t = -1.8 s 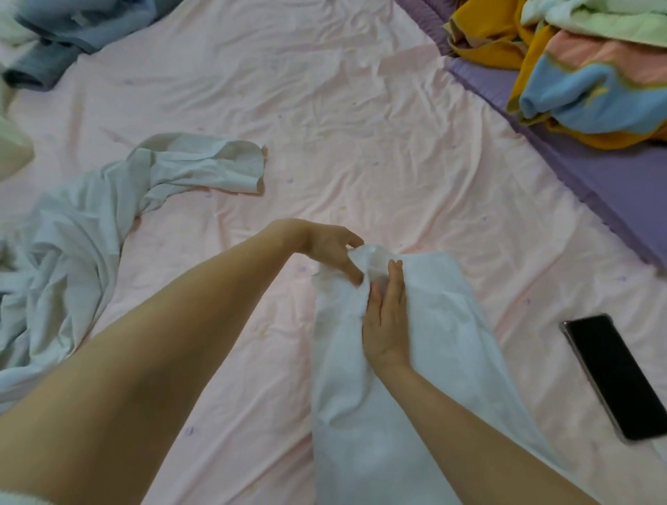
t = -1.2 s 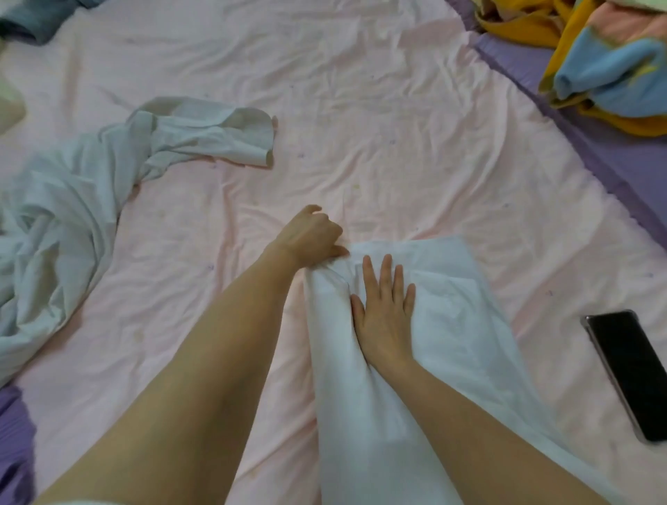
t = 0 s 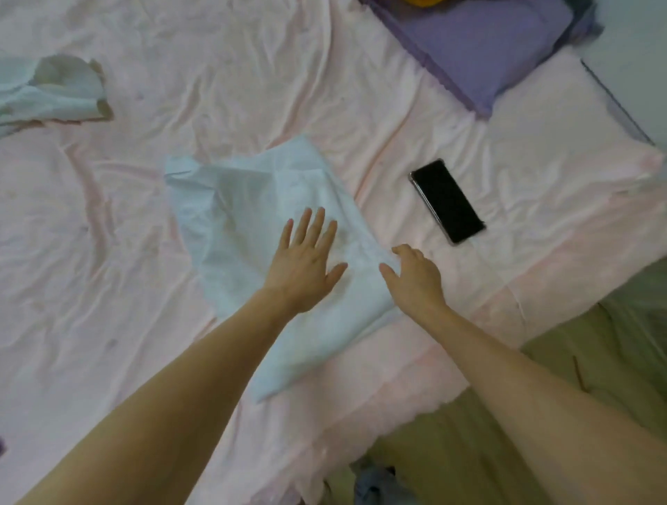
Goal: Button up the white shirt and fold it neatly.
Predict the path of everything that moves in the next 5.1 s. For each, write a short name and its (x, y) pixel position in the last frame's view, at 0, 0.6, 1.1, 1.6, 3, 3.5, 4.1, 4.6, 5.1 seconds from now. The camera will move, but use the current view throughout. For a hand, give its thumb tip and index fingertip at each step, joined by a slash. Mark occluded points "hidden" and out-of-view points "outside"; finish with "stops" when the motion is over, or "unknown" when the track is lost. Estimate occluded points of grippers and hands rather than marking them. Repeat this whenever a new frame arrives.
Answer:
folded bluish-white garment: (273, 250) (281, 250) (292, 250) (266, 244) (330, 199) (333, 210) (351, 209) (359, 216) (365, 214)
left hand: (345, 260)/(332, 216) (282, 365)/(313, 307) (302, 367)/(231, 330) (154, 314)/(147, 349) (313, 303)/(307, 309) (316, 220)/(303, 213) (240, 127)/(232, 135) (239, 140)/(245, 124) (275, 181)/(256, 152)
right hand: (383, 266)/(394, 255) (383, 294)/(383, 298) (373, 294)/(383, 286) (335, 223)/(352, 215) (440, 214)/(435, 211) (360, 203)/(367, 176) (265, 171)/(285, 138) (268, 187)/(275, 160) (288, 186)/(293, 159)

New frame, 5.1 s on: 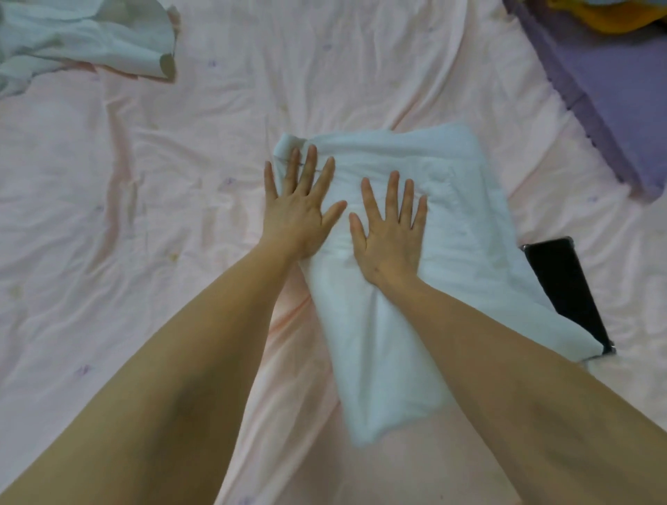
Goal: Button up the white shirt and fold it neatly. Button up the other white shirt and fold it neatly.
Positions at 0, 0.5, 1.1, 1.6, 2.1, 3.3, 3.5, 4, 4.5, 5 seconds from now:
folded bluish-white garment: (432, 266) (415, 237) stops
white button-up collared shirt: (63, 36) (63, 36) outside outside hidden hidden hidden hidden hidden hidden
left hand: (342, 203)/(328, 160) (254, 201)/(238, 168) outside outside unknown
right hand: (356, 214)/(372, 180) (308, 183)/(327, 175) outside outside unknown

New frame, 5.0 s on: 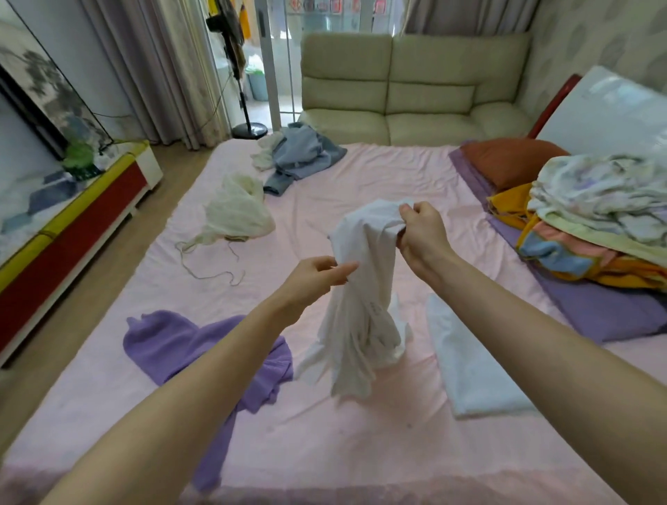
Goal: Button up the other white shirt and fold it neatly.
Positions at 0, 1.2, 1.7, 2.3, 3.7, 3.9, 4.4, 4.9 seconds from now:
white button-up collared shirt: (363, 297) (357, 347) (411, 342) (392, 281) (383, 327) (376, 337) (372, 334) (388, 332)
left hand: (357, 264)/(352, 276) (326, 355)/(323, 351) (379, 336)/(368, 317) (391, 187)/(381, 190) (365, 289)/(374, 293) (371, 304)/(359, 303) (364, 268)/(355, 275) (402, 186)/(404, 185)
right hand: (402, 208)/(398, 214) (371, 287)/(380, 280) (512, 330)/(505, 307) (459, 245)/(490, 229) (416, 260)/(409, 246) (414, 263)/(409, 252) (402, 236)/(409, 205) (416, 171)/(413, 183)

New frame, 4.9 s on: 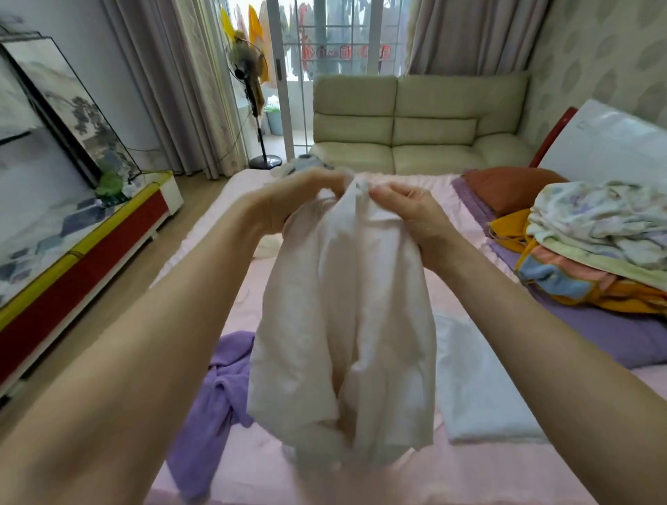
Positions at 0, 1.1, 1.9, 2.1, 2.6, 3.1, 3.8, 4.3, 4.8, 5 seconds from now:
white button-up collared shirt: (344, 328) (332, 410) (326, 419) (322, 410) (323, 406) (326, 409) (328, 414) stops
left hand: (352, 203)/(354, 202) (310, 344)/(302, 340) (300, 359)/(296, 363) (297, 349)/(295, 363) (297, 346)/(294, 355) (320, 358)/(320, 358) (318, 368)/(319, 363) (322, 368)/(323, 363) stops
right hand: (368, 192)/(365, 202) (345, 350)/(345, 349) (329, 359)/(327, 362) (331, 356)/(331, 358) (321, 347)/(326, 351) (323, 358)/(323, 361) (326, 361)/(330, 364) (327, 365)/(326, 367) (328, 369)/(327, 368) (324, 370)/(327, 368)

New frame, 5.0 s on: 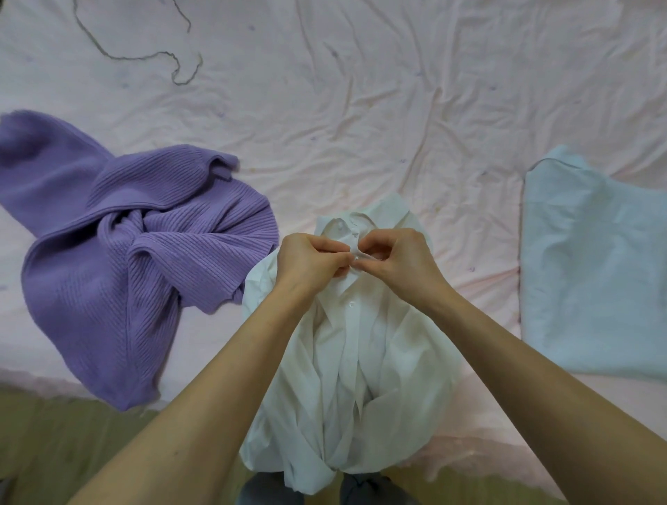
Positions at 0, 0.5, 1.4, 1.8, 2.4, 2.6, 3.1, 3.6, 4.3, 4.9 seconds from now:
white button-up collared shirt: (352, 349) (350, 347) (354, 337) (358, 334) (357, 336) (356, 339) (356, 343) (350, 344) (347, 239) (341, 243)
left hand: (351, 258)/(350, 250) (358, 250)/(351, 264) (359, 243)/(359, 244) (380, 227)/(378, 223) (367, 234)/(373, 225) (370, 233)/(365, 217) (368, 246)/(362, 239) (323, 276)/(304, 269) (315, 109)/(303, 72) (275, 276)/(277, 275)
right hand: (352, 258)/(360, 260) (365, 270)/(362, 270) (372, 233)/(373, 246) (390, 231)/(398, 233) (377, 232)/(375, 233) (376, 231)/(373, 227) (374, 242)/(373, 244) (396, 258)/(429, 237) (411, 127)/(426, 111) (414, 310)/(412, 314)

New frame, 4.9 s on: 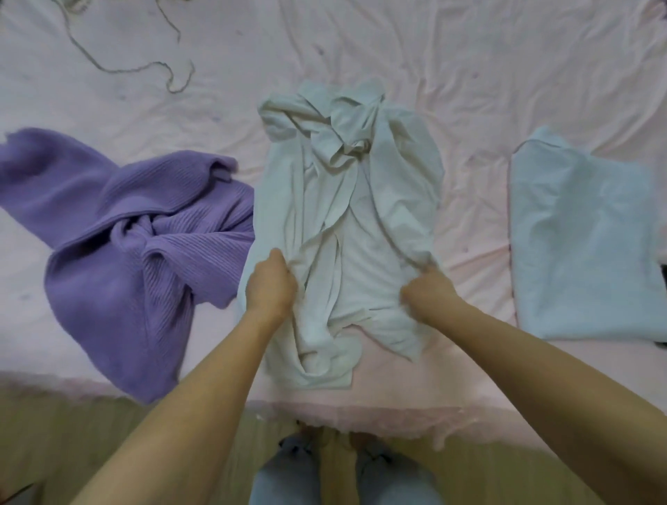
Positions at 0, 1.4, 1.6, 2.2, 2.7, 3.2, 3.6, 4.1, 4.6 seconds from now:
white button-up collared shirt: (339, 234) (353, 236) (354, 237) (352, 238) (348, 239) (350, 239) (346, 236) stops
left hand: (279, 269)/(281, 268) (359, 284)/(355, 290) (354, 264)/(352, 265) (342, 286)/(343, 286) (362, 290)/(353, 307) (350, 296)/(343, 304) (336, 283)/(343, 295) (347, 272)/(345, 280) (353, 262)/(351, 269)
right hand: (412, 292)/(410, 296) (397, 345)/(386, 328) (419, 337)/(411, 329) (394, 305)/(379, 307) (342, 360)/(346, 302) (360, 289)/(338, 278) (360, 286)/(355, 290) (370, 276)/(364, 280) (374, 277)/(378, 282)

